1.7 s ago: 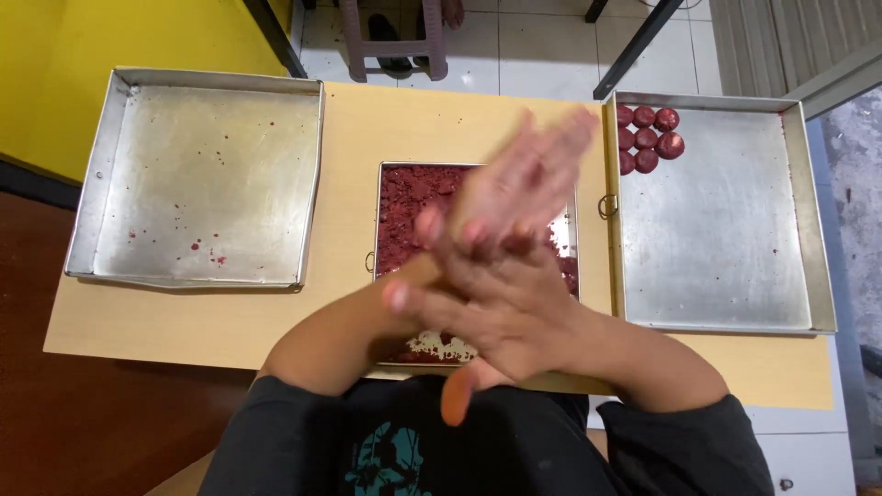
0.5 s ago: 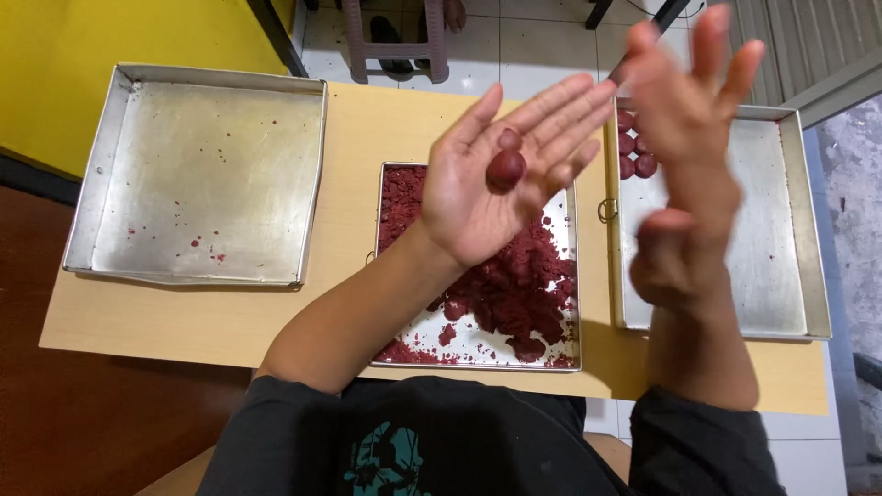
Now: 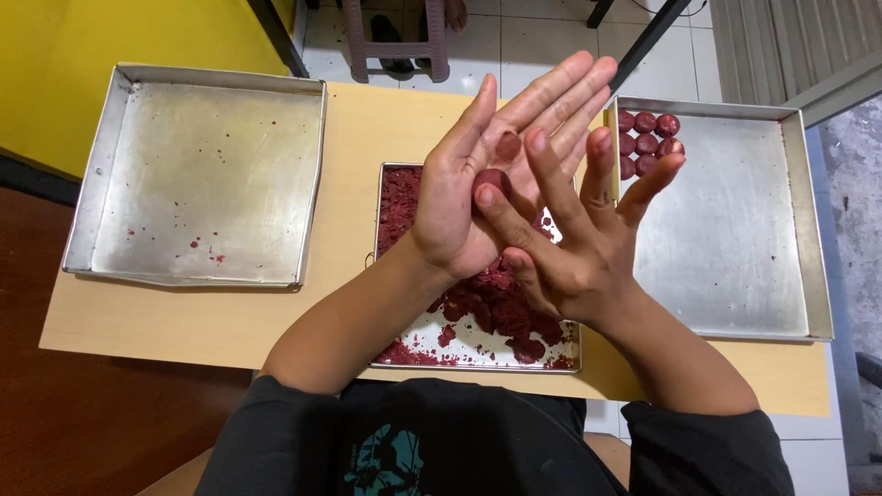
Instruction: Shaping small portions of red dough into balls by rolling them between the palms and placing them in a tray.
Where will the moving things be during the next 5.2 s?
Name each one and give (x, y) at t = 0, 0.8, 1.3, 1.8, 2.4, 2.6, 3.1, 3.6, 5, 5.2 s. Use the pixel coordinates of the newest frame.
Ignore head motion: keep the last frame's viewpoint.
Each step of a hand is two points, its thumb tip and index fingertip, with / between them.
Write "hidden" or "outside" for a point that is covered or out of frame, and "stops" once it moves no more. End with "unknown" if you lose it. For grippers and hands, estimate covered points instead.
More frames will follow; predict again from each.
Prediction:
red dough ball: (492, 189) (504, 205) (487, 189) (492, 194) (490, 194) (497, 198) (510, 205) (497, 184) (487, 189) (489, 186)
left hand: (486, 78)/(588, 54) (497, 80)/(598, 77) (497, 72)/(595, 43) (483, 68)/(601, 44) (460, 69)/(581, 38) (477, 75)/(589, 51) (520, 82)/(628, 92) (488, 70)/(596, 55) (480, 68)/(583, 35) (485, 71)/(582, 36)
right hand: (511, 244)/(475, 188) (508, 190)/(513, 189) (527, 284)/(481, 183) (544, 310)/(507, 206) (546, 253)/(510, 169) (537, 226)/(515, 146) (514, 225)/(495, 173) (516, 273)/(498, 177) (520, 275)/(484, 170) (520, 263)/(500, 176)

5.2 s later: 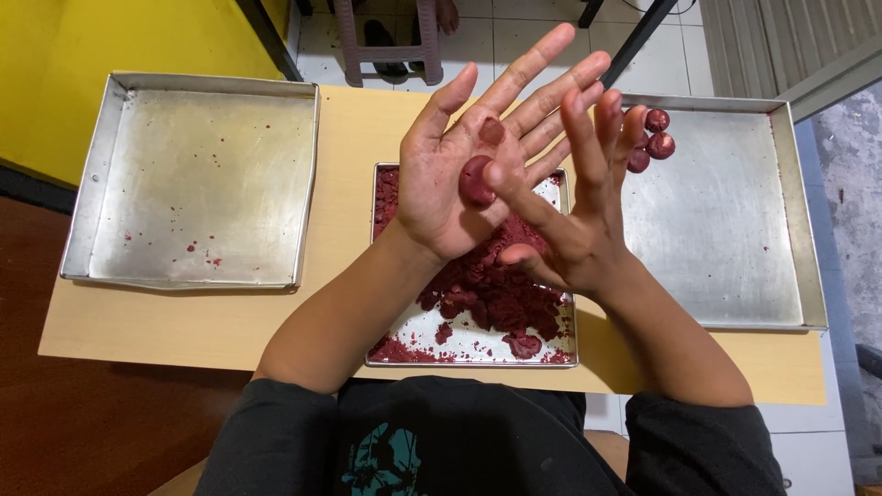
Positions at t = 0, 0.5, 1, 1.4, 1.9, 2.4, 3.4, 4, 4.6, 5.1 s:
red dough ball: (478, 182) (496, 199) (499, 196) (493, 212) (493, 211) (496, 207) (627, 184) (621, 191) stops
left hand: (469, 68)/(565, 33) (500, 83)/(589, 47) (500, 84)/(592, 47) (483, 79)/(564, 38) (484, 84)/(557, 43) (479, 81)/(548, 38) (436, 76)/(412, 90) (432, 79)/(410, 92) (458, 86)/(430, 70) (471, 98)/(480, 66)
right hand: (512, 258)/(489, 172) (482, 212)/(484, 171) (497, 209)/(491, 158) (499, 206)/(501, 196) (504, 207)/(499, 196) (511, 204)/(513, 190) (633, 184)/(632, 174) (631, 189)/(628, 181) (457, 272)/(430, 226) (453, 231)/(436, 211)

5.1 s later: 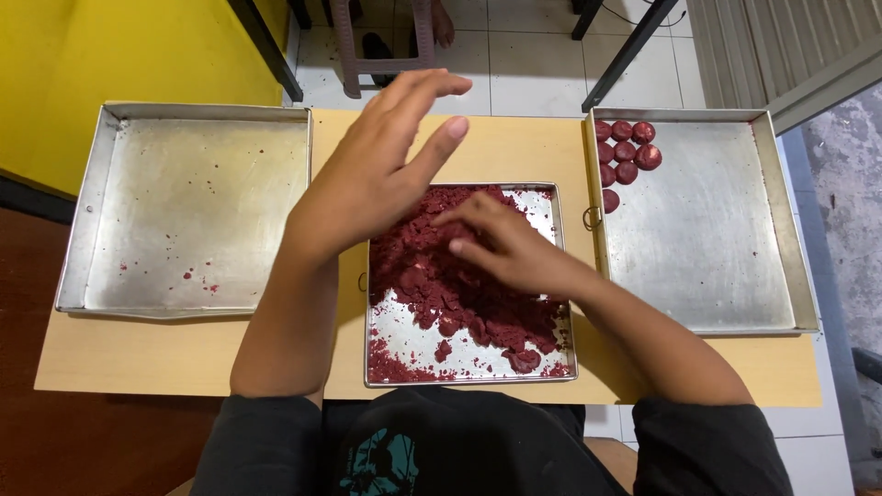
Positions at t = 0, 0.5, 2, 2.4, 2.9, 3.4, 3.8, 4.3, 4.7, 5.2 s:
red dough ball: hidden (481, 234) (508, 179) (558, 158) (584, 157) (545, 164) (513, 179) (504, 176) (510, 192) (493, 175)
left hand: (462, 122)/(469, 89) (433, 158)/(452, 110) (515, 198)/(519, 158) (504, 199)/(517, 169) (444, 229)/(463, 246) (497, 154)/(510, 115) (518, 200)/(518, 151) (506, 189)/(508, 147) (521, 214)/(521, 167) (497, 193)/(499, 141)
right hand: (449, 248)/(431, 228) (470, 190)/(485, 240) (512, 181)/(515, 173) (549, 183)/(553, 141) (566, 157)/(568, 148) (559, 173)/(543, 147) (506, 194)/(518, 172) (515, 204)/(529, 173) (528, 195)/(541, 184) (513, 200)/(532, 161)

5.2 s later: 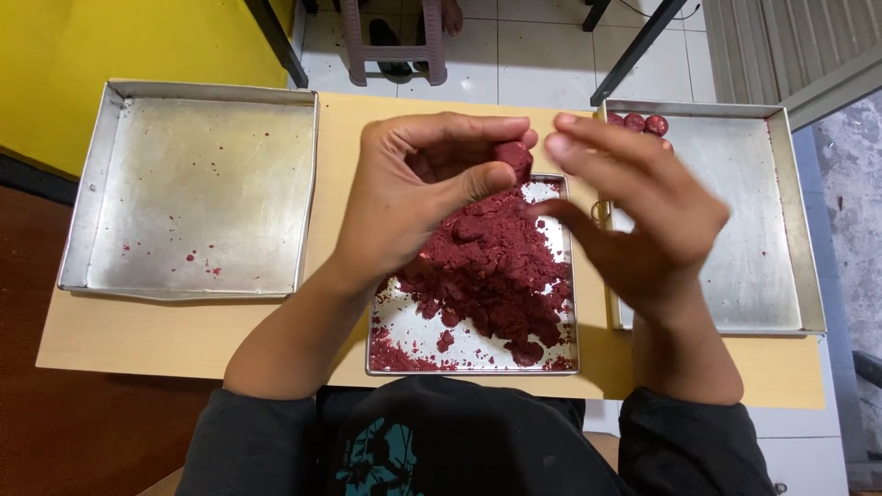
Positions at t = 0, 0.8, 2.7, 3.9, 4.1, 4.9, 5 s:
red dough ball: (513, 163) (542, 181) hidden hidden hidden hidden hidden
left hand: (517, 182)/(520, 127) (540, 202)/(536, 156) (493, 140)/(578, 103) (445, 291)/(508, 156) (446, 120)/(544, 108) (454, 165)/(539, 151) (450, 137)/(529, 118)
right hand: (531, 189)/(553, 150) (532, 177)/(555, 161) (420, 420)/(368, 360) (421, 397)/(351, 286) (457, 347)/(434, 206) (427, 434)/(357, 315) (444, 372)/(393, 247)

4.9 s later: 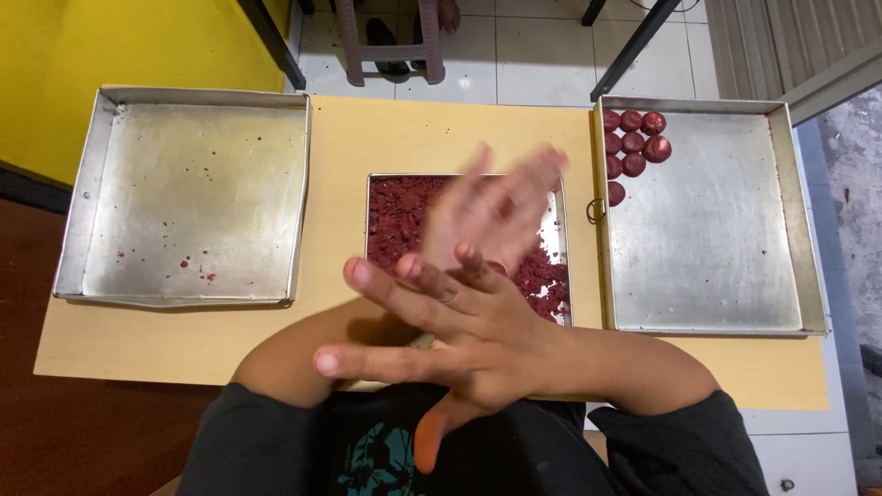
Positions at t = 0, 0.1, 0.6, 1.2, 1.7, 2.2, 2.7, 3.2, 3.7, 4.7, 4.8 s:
red dough ball: hidden hidden (468, 206) (380, 156) (379, 157) (384, 163) (387, 163) (385, 162) (382, 162) (449, 196) (445, 196)
left hand: (449, 170)/(535, 155) (444, 142)/(525, 121) (437, 104)/(548, 101) (340, 68)/(421, 21) (341, 70)/(410, 19) (344, 77)/(417, 17) (351, 76)/(425, 17) (348, 77)/(423, 18) (344, 77)/(419, 18) (461, 113)/(496, 57) (465, 118)/(495, 55)
right hand: (423, 446)/(350, 329) (440, 384)/(386, 258) (494, 220)/(481, 173) (528, 195)/(509, 174) (474, 206)/(462, 190) (444, 191)/(434, 185) (444, 206)/(435, 178) (448, 213)/(437, 197) (446, 228)/(445, 211) (477, 196)/(480, 183) (491, 194)/(495, 167)

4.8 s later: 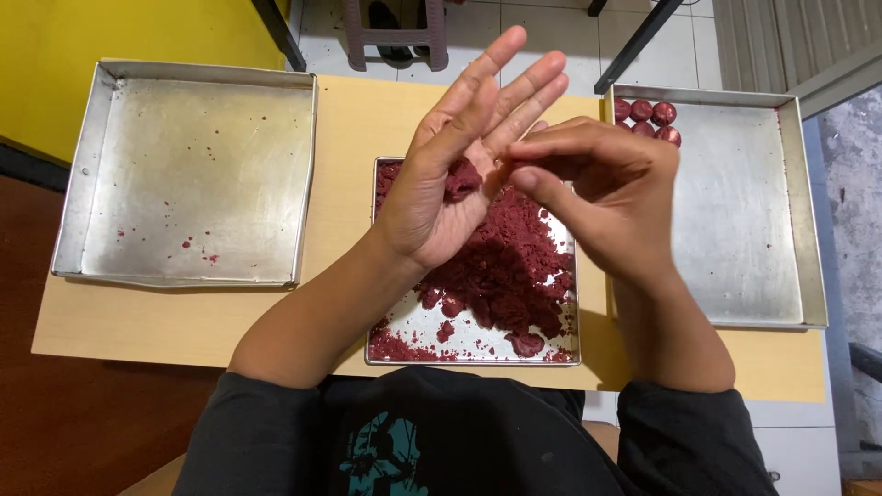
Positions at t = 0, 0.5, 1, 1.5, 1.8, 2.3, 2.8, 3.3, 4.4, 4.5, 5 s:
red dough ball: (462, 179) (468, 183) (472, 182) (458, 184) (456, 182) (462, 181) (464, 163) (457, 191) (455, 198) (457, 205) (463, 198)
left hand: (489, 98)/(517, 35) (503, 110)/(487, 8) (515, 123)/(487, 14) (433, 83)/(497, 18) (427, 71)/(496, 11) (449, 85)/(482, 20) (469, 84)/(481, 15) (449, 77)/(536, 42) (449, 82)/(521, 31) (455, 87)/(525, 35) (455, 78)/(538, 50)
right hand: (510, 178)/(515, 150) (508, 191)/(514, 180) (527, 196)/(531, 185) (466, 207)/(459, 204) (465, 214)/(476, 182) (477, 194)/(474, 180) (537, 169)/(536, 154) (471, 198)/(464, 192) (474, 201)/(471, 199) (473, 208)/(469, 211) (468, 205)/(465, 193)

